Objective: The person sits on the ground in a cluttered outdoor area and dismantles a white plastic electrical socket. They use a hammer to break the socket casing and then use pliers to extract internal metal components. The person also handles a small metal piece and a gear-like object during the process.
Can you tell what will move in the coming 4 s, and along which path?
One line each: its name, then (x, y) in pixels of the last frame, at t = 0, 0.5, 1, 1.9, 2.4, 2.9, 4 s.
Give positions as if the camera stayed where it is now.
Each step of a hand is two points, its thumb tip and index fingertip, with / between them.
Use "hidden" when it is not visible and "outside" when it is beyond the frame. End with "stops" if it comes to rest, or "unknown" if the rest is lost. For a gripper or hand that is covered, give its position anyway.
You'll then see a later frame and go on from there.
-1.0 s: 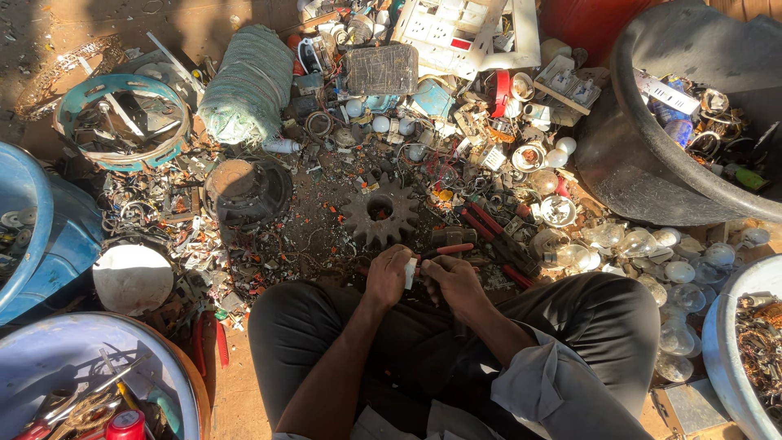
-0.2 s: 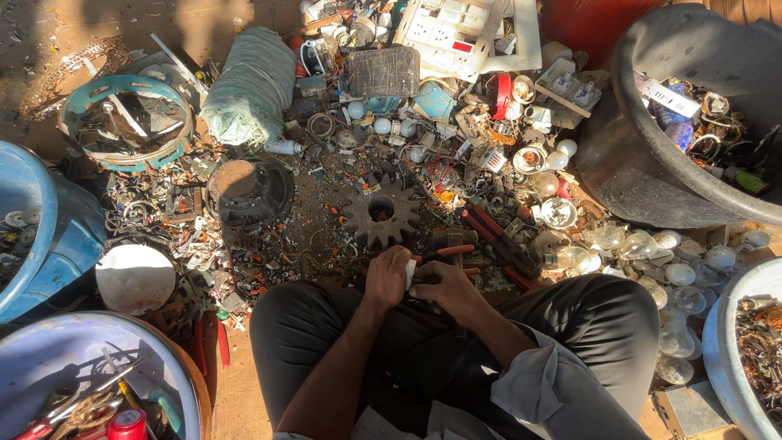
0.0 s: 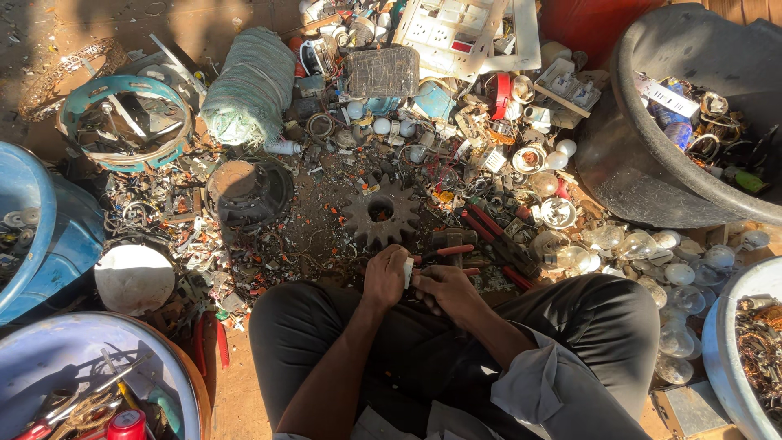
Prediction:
white plastic electrical socket: (407, 271) (406, 270) (406, 268) (398, 263) (390, 252) (381, 273) (307, 311)
hammer: (456, 260) (456, 260) (456, 260) (456, 260) (456, 260) (456, 260) (443, 282)
left hand: (403, 252)/(406, 257) (397, 249)/(407, 257) (397, 249)/(409, 258) (386, 241)/(402, 248) (369, 232)/(398, 235) (363, 236)/(389, 249) (304, 325)/(297, 298)
right hand: (417, 279)/(416, 283) (419, 276)/(419, 279) (421, 275)/(418, 276) (418, 272)/(415, 269) (600, 286)/(592, 267) (709, 295)/(720, 287) (449, 298)/(448, 286)

